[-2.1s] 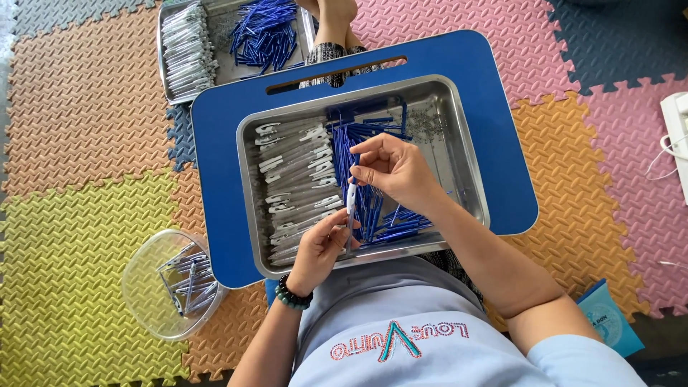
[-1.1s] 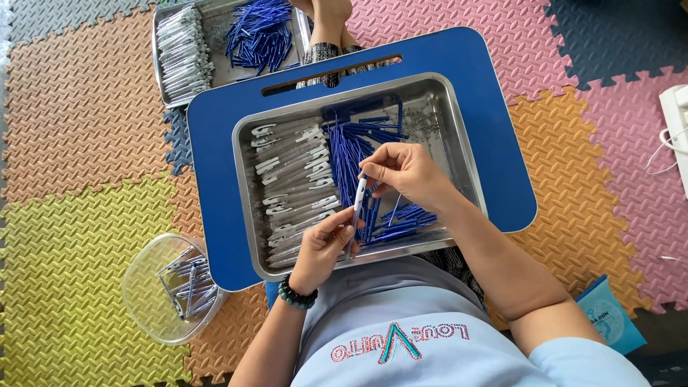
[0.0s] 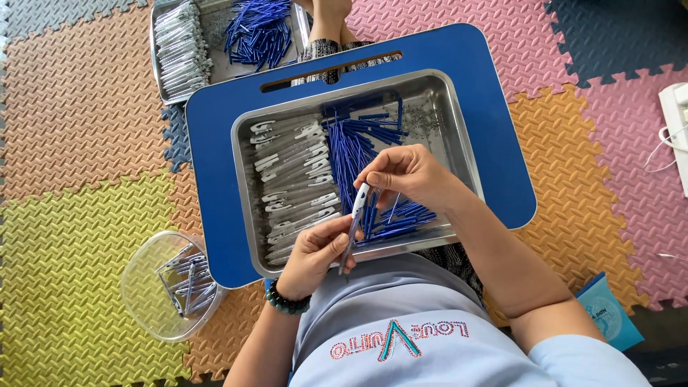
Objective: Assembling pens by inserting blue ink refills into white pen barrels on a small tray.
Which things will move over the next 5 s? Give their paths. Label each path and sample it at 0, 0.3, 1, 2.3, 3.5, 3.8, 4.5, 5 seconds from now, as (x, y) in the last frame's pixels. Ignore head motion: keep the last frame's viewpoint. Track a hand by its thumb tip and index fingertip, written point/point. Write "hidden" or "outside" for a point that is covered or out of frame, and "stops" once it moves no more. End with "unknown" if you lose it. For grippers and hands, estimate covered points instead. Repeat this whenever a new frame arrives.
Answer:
white pen barrel: (354, 225) (175, 216) hidden hidden hidden hidden hidden hidden
white pen barrel: hidden hidden hidden (331, 194) (345, 216) (342, 215) (344, 215) (351, 217)
thin blue ink refill: (393, 205) (393, 205) (393, 205) (393, 205) (399, 200) (400, 198) (370, 173) (351, 192)
left hand: (345, 236)/(352, 215) (188, 238)/(175, 222) (243, 183)/(245, 174) (331, 186)/(329, 183) (353, 222)/(354, 204) (349, 223)/(348, 201) (352, 223)/(350, 200) (355, 227)/(354, 202)
right hand: (370, 177)/(364, 176) (429, 122)/(427, 117) (410, 144)/(402, 127) (404, 143)/(401, 128) (361, 202)/(356, 198) (400, 167)/(419, 167) (370, 167)/(370, 135) (352, 190)/(345, 168)

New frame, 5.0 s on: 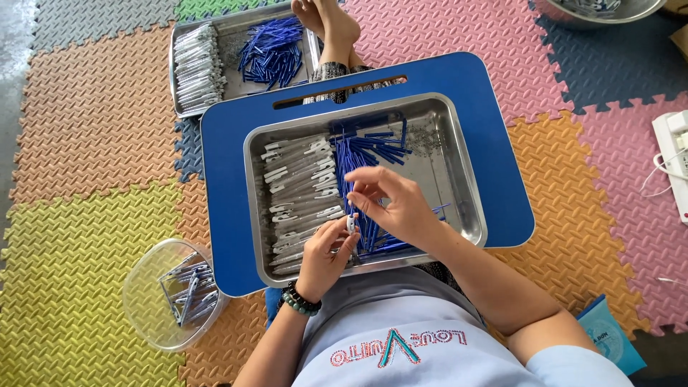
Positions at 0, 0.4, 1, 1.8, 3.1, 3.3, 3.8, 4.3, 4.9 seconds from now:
white pen barrel: (350, 226) (343, 224) (343, 224) (362, 223) (367, 218) stops
short blue pen plunger: hidden hidden hidden (371, 205) (376, 185) (383, 174) (385, 177) (382, 178) hidden
left hand: (354, 235)/(354, 211) (350, 233)/(348, 209) (350, 234)/(347, 209) (368, 232)/(367, 209) (367, 234)/(367, 212) (365, 237)/(367, 218) stops
right hand: (351, 198)/(345, 176) (366, 215)/(366, 212) (377, 214)/(386, 212) (379, 202)/(372, 184) (371, 201)/(370, 159) (386, 172)/(377, 149) (385, 173)/(384, 162) (390, 167)/(384, 167) (385, 177)/(380, 182)

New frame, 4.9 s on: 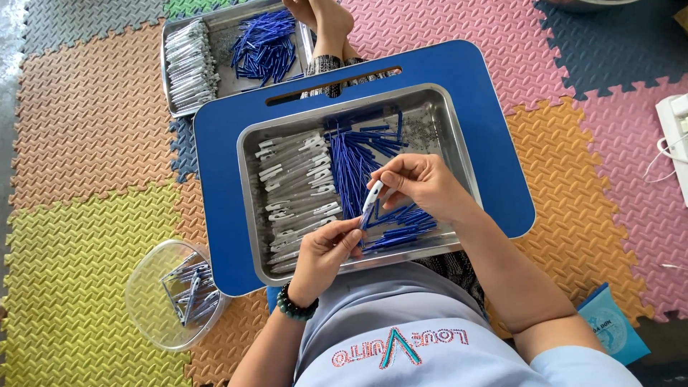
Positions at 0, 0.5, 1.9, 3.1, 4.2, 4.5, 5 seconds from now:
white pen barrel: hidden hidden hidden hidden hidden (338, 184) (352, 198)
left hand: (358, 233)/(363, 219) (358, 233)/(363, 223) (362, 238)/(362, 225) (169, 251)/(155, 239) (293, 182)/(290, 176) (329, 198)/(333, 188) (342, 213)/(346, 204)
right hand: (382, 173)/(378, 179) (383, 174)/(380, 183) (378, 169)/(389, 196) (385, 125)/(379, 122) (390, 131)/(386, 124) (373, 155)/(372, 143) (364, 180)/(364, 169)

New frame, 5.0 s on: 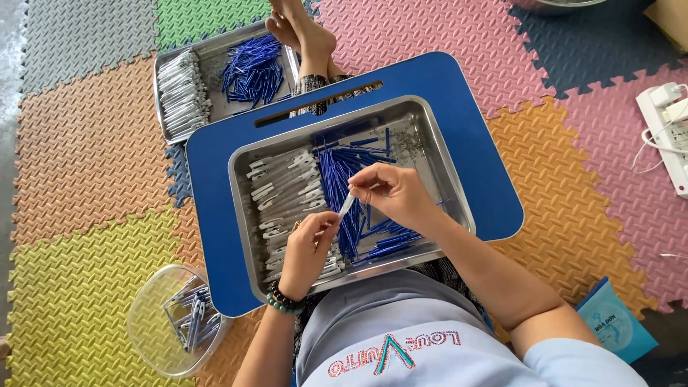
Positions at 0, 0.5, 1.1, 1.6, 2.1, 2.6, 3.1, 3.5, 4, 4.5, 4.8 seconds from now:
white pen barrel: (343, 210) (324, 222) (334, 225) (341, 229) (339, 227) (341, 226) (342, 226) (346, 227) stops
left hand: (335, 225)/(339, 216) (326, 233)/(328, 218) (339, 235)/(333, 214) (343, 237)/(339, 218) (341, 234)/(339, 215) (344, 236)/(337, 214) stops
right hand: (352, 192)/(352, 182) (361, 163)/(362, 162) (352, 173)/(346, 160) (346, 177)/(342, 163) (373, 217)/(380, 214) (379, 220)/(388, 216) (383, 234)/(388, 223) (361, 198)/(355, 199) (361, 196)/(358, 180) (358, 183)/(356, 175) (361, 182)/(358, 180)

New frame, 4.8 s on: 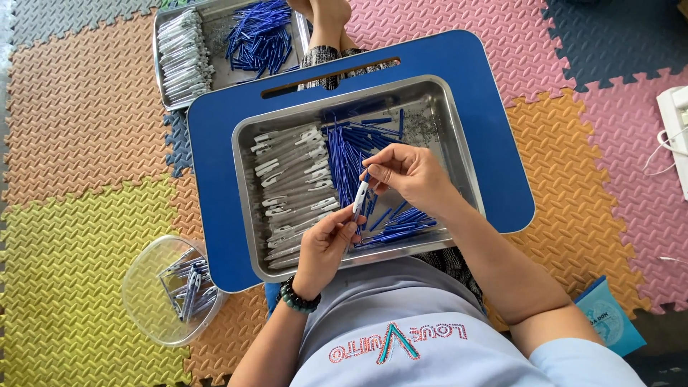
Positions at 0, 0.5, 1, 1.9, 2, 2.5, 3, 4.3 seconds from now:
white pen barrel: (356, 211) (354, 216) (291, 198) hidden hidden hidden hidden hidden
white pen barrel: hidden hidden hidden hidden hidden hidden (324, 212) (349, 224)
left hand: (353, 225)/(356, 204) (350, 225)/(354, 206) (291, 221)/(294, 204) (266, 203)/(266, 192) (297, 217)/(297, 210) (320, 248)/(318, 230) (320, 223)/(324, 210) (351, 229)/(351, 210)
right hand: (372, 167)/(368, 164) (368, 175)/(366, 177) (392, 142)/(389, 140) (404, 150)/(407, 144) (405, 148)/(409, 145) (413, 135)/(407, 131) (389, 165)/(389, 158) (369, 150)/(366, 140)

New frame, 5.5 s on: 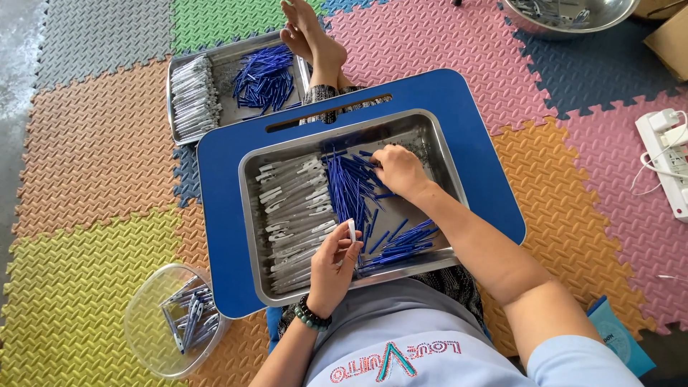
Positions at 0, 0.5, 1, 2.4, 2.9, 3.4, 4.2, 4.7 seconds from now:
white pen barrel: (353, 236) (350, 234) (347, 231) (351, 230) (353, 231) (353, 230) (357, 222) (358, 223)
short blue pen plunger: hidden hidden hidden (360, 187) (358, 200) (356, 208) hidden hidden
right hand: (375, 169)/(375, 163) (379, 165)/(380, 160) (361, 149)/(363, 146) (362, 191)/(360, 167) (362, 197)/(360, 181) (358, 204)/(355, 197) (366, 190)/(367, 192) (368, 196)/(372, 199)

